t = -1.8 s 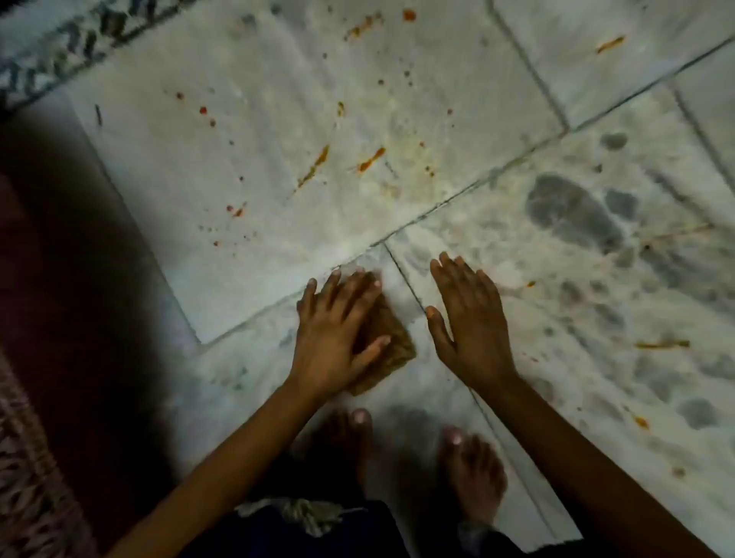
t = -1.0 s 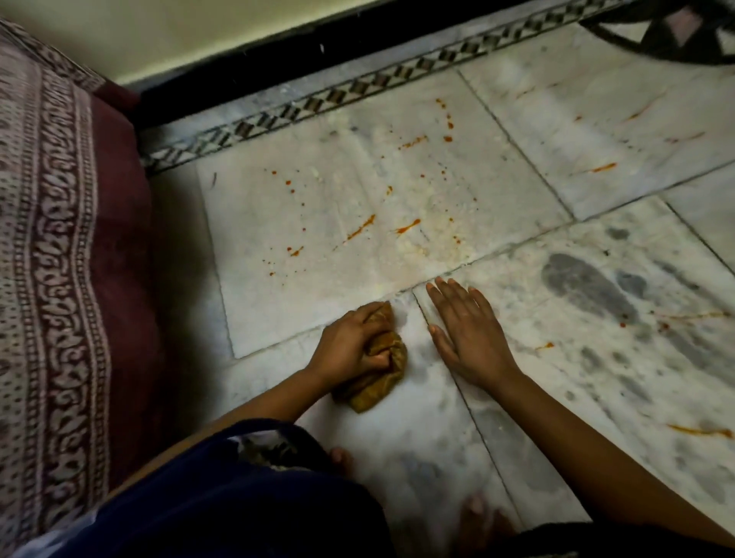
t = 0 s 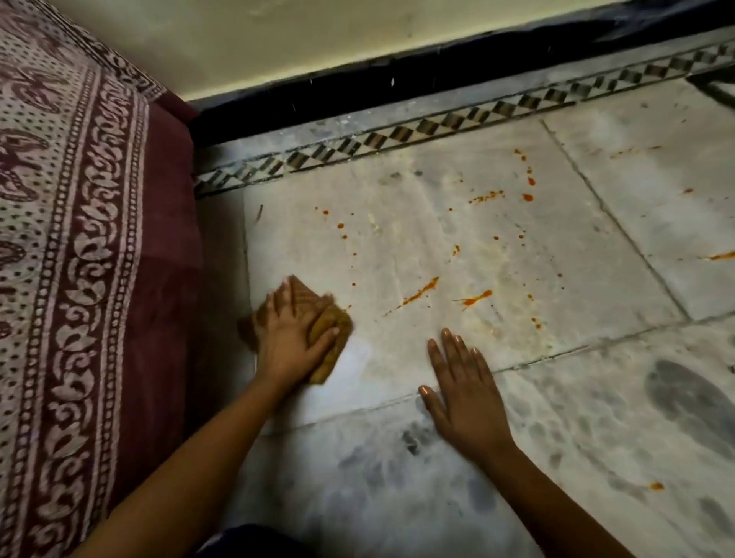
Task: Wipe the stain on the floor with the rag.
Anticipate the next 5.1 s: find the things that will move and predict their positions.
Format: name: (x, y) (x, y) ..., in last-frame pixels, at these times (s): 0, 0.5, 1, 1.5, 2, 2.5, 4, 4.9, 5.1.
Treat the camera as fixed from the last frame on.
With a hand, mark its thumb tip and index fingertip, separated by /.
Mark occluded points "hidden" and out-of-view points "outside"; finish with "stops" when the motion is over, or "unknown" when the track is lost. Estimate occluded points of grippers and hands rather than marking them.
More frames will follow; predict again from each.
mustard-brown rag: (304, 329) (307, 303) (304, 310) (340, 304) (354, 296) (312, 282) (318, 243) (368, 229) (404, 286)
left hand: (333, 327)/(328, 294) (340, 305)/(341, 274) (334, 318)/(344, 284) (373, 312)/(375, 280) (387, 302)/(388, 275) (344, 285)/(344, 255) (345, 252)/(349, 230) (402, 233)/(399, 213) (434, 303)/(443, 279)
right hand: (423, 378)/(435, 337) (424, 379)/(435, 336) (429, 382)/(444, 345) (437, 370)/(455, 332) (438, 369)/(453, 332) (430, 359)/(443, 325) (380, 331)/(388, 292) (443, 326)/(453, 294) (510, 336)/(534, 308)

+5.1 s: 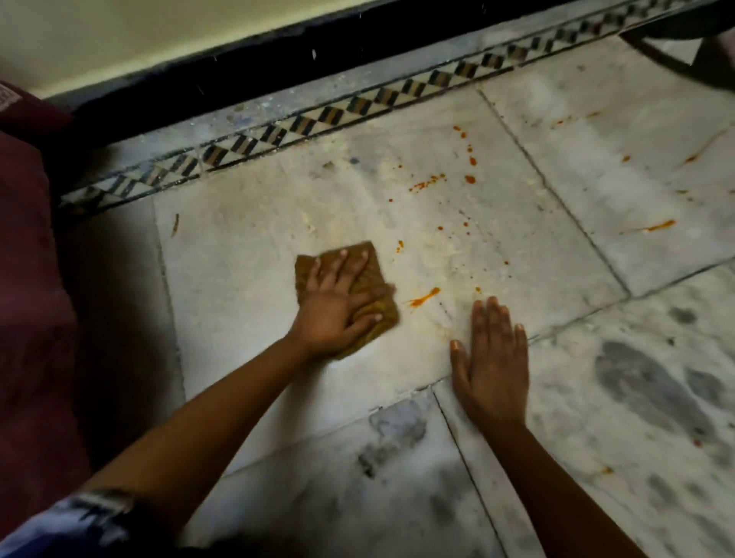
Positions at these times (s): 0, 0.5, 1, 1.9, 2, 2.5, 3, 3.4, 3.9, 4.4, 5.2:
mustard-brown rag: (347, 297) (375, 308) (394, 306) (454, 277) (460, 309) (482, 299) (506, 276) (550, 232) (553, 240) (452, 229) (408, 232)
left hand: (379, 312)/(387, 283) (407, 325)/(417, 294) (423, 323)/(441, 291) (486, 313)/(491, 258) (480, 350)/(495, 290) (489, 339)/(521, 295) (515, 318)/(546, 285) (585, 268)/(594, 232) (568, 279)/(594, 251) (479, 253)/(485, 211) (431, 254)/(443, 224)
right hand: (459, 339)/(481, 305) (488, 342)/(521, 310) (489, 345)/(519, 315) (529, 342)/(566, 313) (527, 343)/(564, 314) (529, 343)/(563, 314) (539, 341)/(567, 315) (558, 319)/(589, 299) (562, 320)/(587, 302) (535, 317)/(567, 292) (508, 287)/(536, 258)

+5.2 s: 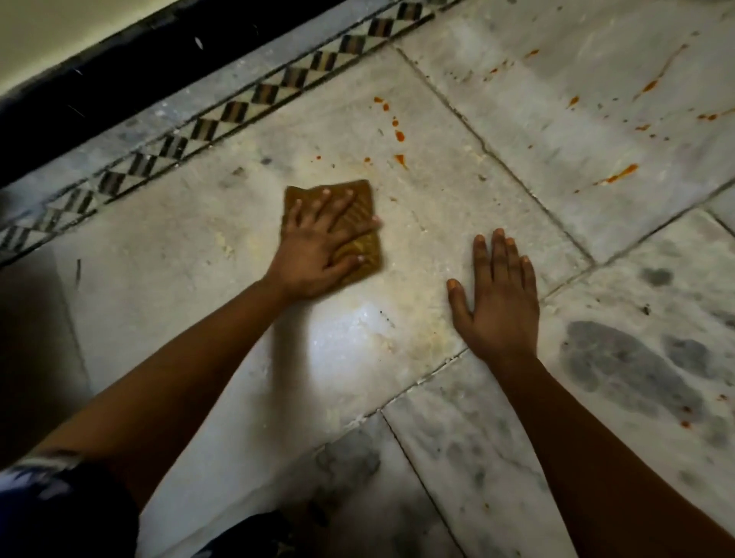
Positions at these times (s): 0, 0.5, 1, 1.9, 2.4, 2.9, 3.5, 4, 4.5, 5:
mustard-brown rag: (333, 234) (339, 187) (363, 91) (365, 140) (383, 109) (361, 158) (362, 174) (309, 210) (284, 179) (326, 217)
left hand: (362, 255)/(373, 216) (373, 205)/(375, 168) (395, 75)/(381, 57) (399, 166)/(397, 122) (420, 125)/(416, 87) (396, 181)/(391, 140) (398, 198)/(397, 157) (351, 199)/(321, 177) (310, 177)/(294, 149) (335, 175)/(324, 167)
right hand: (454, 278)/(484, 237) (455, 275)/(484, 234) (455, 278)/(483, 237) (455, 279)/(482, 239) (454, 278)/(480, 241) (454, 281)/(481, 241) (453, 280)/(481, 240) (455, 279)/(482, 238) (452, 278)/(479, 242) (512, 266)/(550, 218)

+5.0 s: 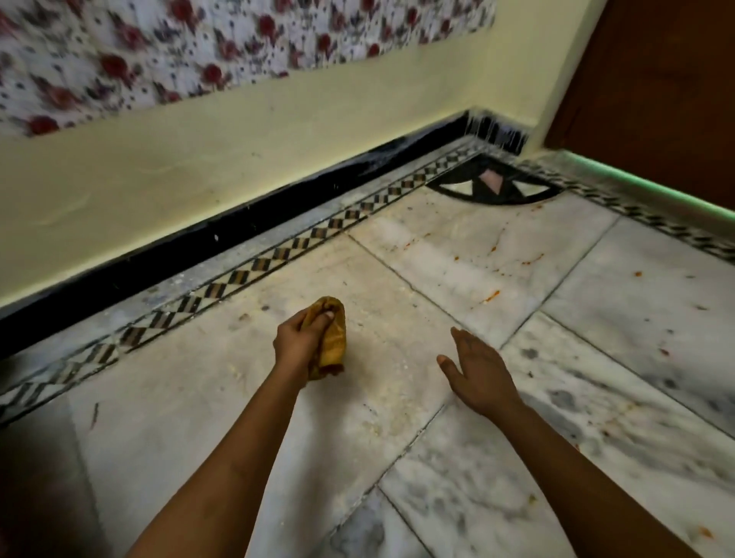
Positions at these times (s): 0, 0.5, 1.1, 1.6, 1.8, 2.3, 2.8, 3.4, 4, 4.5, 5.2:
mustard-brown rag: (325, 337) (393, 307) (406, 257) (395, 252) (405, 237) (411, 226) (417, 226) (430, 207) (429, 212) (448, 234) (422, 237)
left hand: (332, 312)/(321, 308) (406, 287)/(395, 273) (416, 257)/(413, 233) (424, 242)/(403, 229) (439, 235)/(418, 221) (441, 237)/(427, 221) (448, 236)/(436, 223) (457, 216)/(440, 194) (451, 220)/(442, 201) (469, 248)/(465, 227) (446, 242)/(434, 222)
right hand: (438, 349)/(453, 323) (479, 335)/(497, 309) (491, 316)/(510, 303) (495, 298)/(522, 288) stops

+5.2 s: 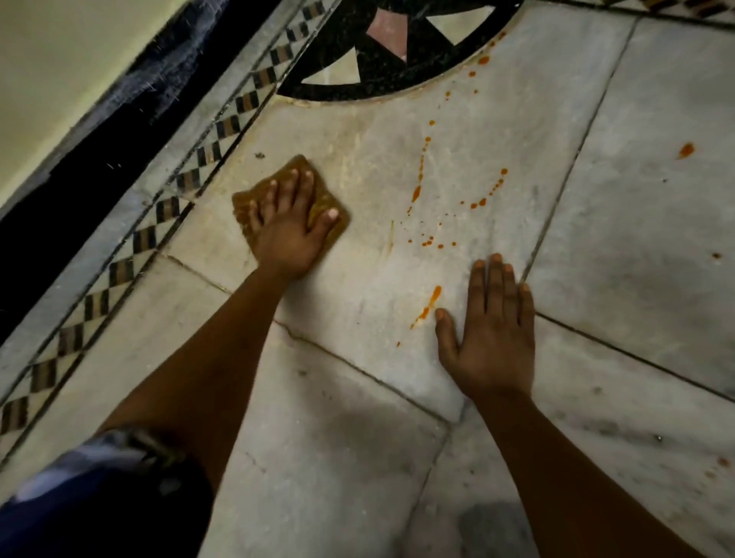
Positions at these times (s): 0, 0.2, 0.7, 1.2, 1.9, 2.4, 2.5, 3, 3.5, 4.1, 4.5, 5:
mustard-brown rag: (291, 214) (332, 265) (363, 301) (386, 301) (386, 196) (407, 145) (421, 167) (439, 121) (470, 82) (505, 75) (507, 51) (495, 65)
left hand: (333, 211)/(307, 172) (377, 290)/(360, 228) (417, 307)/(390, 253) (449, 316)/(407, 254) (440, 197)/(404, 156) (451, 157)/(433, 115) (463, 180)/(450, 134) (479, 133)/(470, 93) (512, 99)/(496, 54) (547, 95)/(538, 49) (552, 60)/(533, 18) (539, 69)/(510, 32)
right hand: (444, 307)/(484, 264) (444, 312)/(486, 268) (487, 298)/(523, 253) (514, 289)/(557, 248) (524, 243)/(569, 202) (526, 240)/(570, 199) (526, 239)/(569, 201) (525, 240)/(568, 204) (526, 242)/(567, 206) stops

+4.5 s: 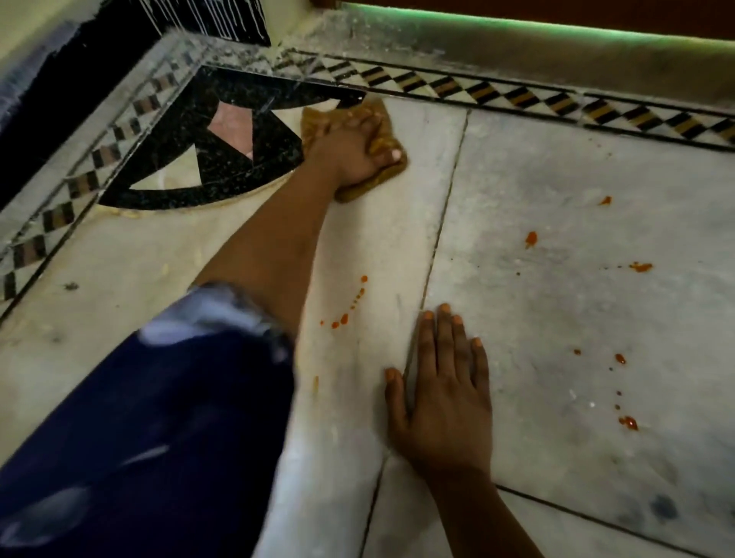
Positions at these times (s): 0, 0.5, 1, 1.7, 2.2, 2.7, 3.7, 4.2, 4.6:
mustard-brown rag: (354, 146) (343, 162) (383, 157) (312, 267) (280, 259) (245, 265) (229, 418) (299, 283) (150, 342)
left hand: (397, 155)/(374, 114) (384, 168)/(354, 128) (424, 168)/(406, 124) (336, 282)/(349, 231) (327, 274)/(321, 223) (299, 274)/(285, 227) (286, 427)/(266, 365) (352, 292)/(326, 250) (211, 329)/(177, 287)

